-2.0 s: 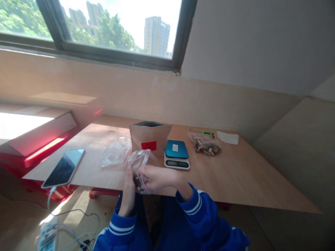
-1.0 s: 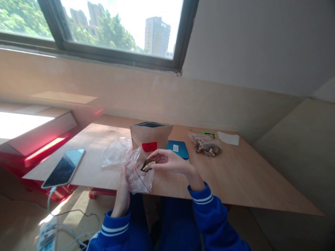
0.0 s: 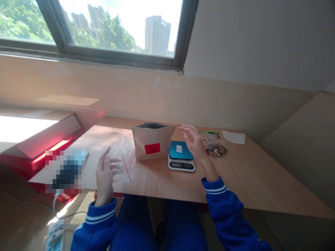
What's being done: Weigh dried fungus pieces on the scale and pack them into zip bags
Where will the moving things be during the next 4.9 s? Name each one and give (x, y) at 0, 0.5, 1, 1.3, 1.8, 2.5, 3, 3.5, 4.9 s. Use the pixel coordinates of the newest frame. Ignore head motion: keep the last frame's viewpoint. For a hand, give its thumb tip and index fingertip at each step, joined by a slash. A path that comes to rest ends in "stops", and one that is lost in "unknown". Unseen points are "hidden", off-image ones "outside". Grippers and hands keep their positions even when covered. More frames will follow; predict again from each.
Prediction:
clear zip bag with red seal: (120, 161) (120, 152) (121, 154) stops
clear zip bag with red seal: (215, 149) (214, 148) (215, 145) (215, 148) (168, 180) (147, 176) (175, 174) (163, 181) (152, 186)
left hand: (110, 155)/(109, 148) (116, 137)/(106, 132) unknown
right hand: (185, 133)/(179, 129) (202, 150)/(211, 145) (213, 149)/(213, 148) (224, 148)/(220, 146) (178, 180)/(172, 181) (154, 190)/(153, 192) (193, 162)/(191, 166) (183, 168)/(183, 163) (158, 187)/(153, 183)

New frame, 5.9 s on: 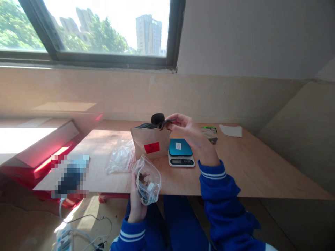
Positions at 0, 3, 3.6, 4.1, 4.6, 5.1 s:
clear zip bag with red seal: (147, 181) hidden (148, 180) (145, 180) (148, 177) (136, 174)
dried fungus pieces: hidden hidden hidden (147, 189) (160, 173) hidden
right hand: (166, 128)/(165, 123) (154, 130)/(148, 129) unknown

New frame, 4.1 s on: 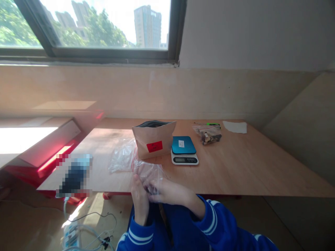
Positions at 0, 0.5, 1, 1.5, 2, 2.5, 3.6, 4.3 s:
clear zip bag with red seal: (149, 179) (151, 176) (139, 174) (125, 152) (125, 155) stops
clear zip bag with red seal: (210, 136) (210, 136) (210, 136) (210, 136) (207, 132) (218, 134) (167, 172) (188, 170)
dried fungus pieces: (151, 188) (163, 172) hidden hidden hidden hidden hidden hidden
left hand: (135, 174)/(141, 164) (135, 170)/(143, 163) (124, 165)/(123, 158) (117, 136)/(108, 140) (135, 151)/(136, 149) (139, 159)/(144, 159) (169, 177)/(170, 188) (175, 189)/(168, 205)
right hand: (146, 199)/(145, 199) (160, 184)/(156, 172) (157, 124)/(149, 123) (200, 132)/(195, 131) (210, 133)/(205, 127) (228, 135)/(225, 138) (169, 175)/(174, 178) (196, 157)/(196, 161)

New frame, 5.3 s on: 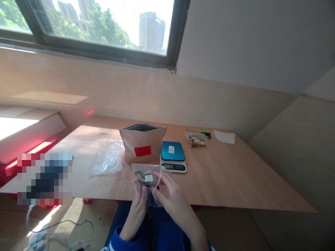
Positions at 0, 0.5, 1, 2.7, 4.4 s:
clear zip bag with red seal: (148, 182) (147, 184) (145, 184) (138, 183) (138, 180)
dried fungus pieces: hidden hidden hidden (136, 190) (149, 165)
right hand: (155, 188)/(151, 174) (153, 190)/(148, 180) (153, 187)/(152, 174) (142, 188)/(132, 183) (156, 162)/(148, 162)

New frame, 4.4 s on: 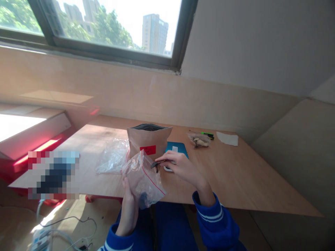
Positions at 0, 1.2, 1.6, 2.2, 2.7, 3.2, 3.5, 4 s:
clear zip bag with red seal: (143, 179) (143, 186) (138, 183) (119, 179) (113, 152) (116, 157) stops
zip bag of pale fungus pieces: (200, 141) (200, 141) (200, 141) (200, 141) (199, 141) (206, 143) (176, 170) (150, 190)
left hand: (127, 177)/(131, 166) (130, 180)/(126, 168) (123, 181)/(120, 169) (99, 177)/(93, 170) (102, 142)/(83, 138) (122, 155)/(124, 151) (128, 170)/(132, 173) (148, 185)/(144, 191)
right hand: (163, 162)/(155, 162) (142, 204)/(136, 199) (144, 196)/(147, 190) (168, 126)/(167, 119) (195, 147)/(200, 140) (206, 147)/(210, 142) (187, 179)/(183, 167) (172, 199)/(156, 191)

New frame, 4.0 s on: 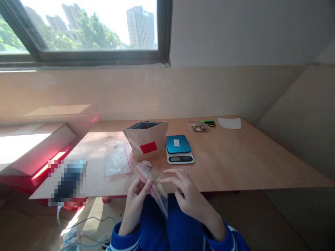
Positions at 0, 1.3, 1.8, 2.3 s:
zip bag of pale fungus pieces: (154, 185) (166, 173) (159, 181) (157, 191)
left hand: (151, 180)/(150, 186) (137, 186)/(149, 184) (147, 182)/(150, 172) (142, 181)/(147, 175)
right hand: (177, 190)/(160, 185) (178, 161)/(179, 165) (166, 179)/(159, 177) (158, 206)/(152, 182)

